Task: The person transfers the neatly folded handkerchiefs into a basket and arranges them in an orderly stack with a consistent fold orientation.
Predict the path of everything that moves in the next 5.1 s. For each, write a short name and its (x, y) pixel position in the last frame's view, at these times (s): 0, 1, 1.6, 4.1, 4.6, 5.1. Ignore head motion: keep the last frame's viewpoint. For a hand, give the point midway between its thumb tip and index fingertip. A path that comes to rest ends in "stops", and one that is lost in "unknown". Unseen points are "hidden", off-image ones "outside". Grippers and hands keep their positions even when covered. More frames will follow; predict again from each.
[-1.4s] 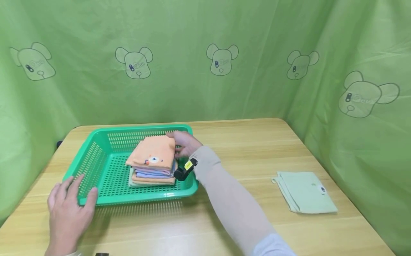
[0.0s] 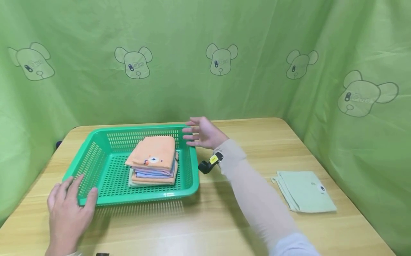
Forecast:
light green folded handkerchief: (306, 191) (306, 191) (306, 191) hidden (276, 159) (268, 153)
right hand: (198, 122) (247, 130) (268, 136) unknown

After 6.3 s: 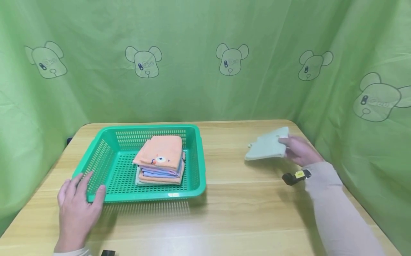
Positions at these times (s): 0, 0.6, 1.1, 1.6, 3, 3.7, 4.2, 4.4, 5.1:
light green folded handkerchief: (269, 145) (261, 140) (254, 136) (247, 133) (227, 124) (212, 125) (201, 127) (197, 127) (183, 130)
right hand: (285, 139) (277, 133) (270, 128) (264, 124) (245, 116) (232, 116) (221, 118) (217, 118) (204, 121)

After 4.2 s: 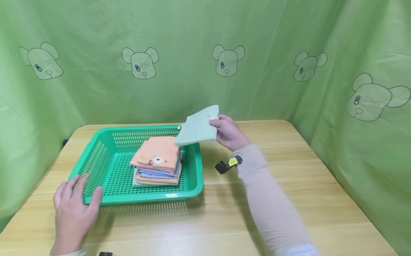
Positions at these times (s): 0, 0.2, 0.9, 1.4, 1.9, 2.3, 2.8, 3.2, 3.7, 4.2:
light green folded handkerchief: (198, 127) (194, 127) (180, 130) (168, 135) (159, 139) (153, 140) (154, 151) stops
right hand: (218, 118) (214, 119) (201, 121) (187, 127) (178, 130) (174, 131) (177, 144) (180, 145) (184, 140) (189, 135)

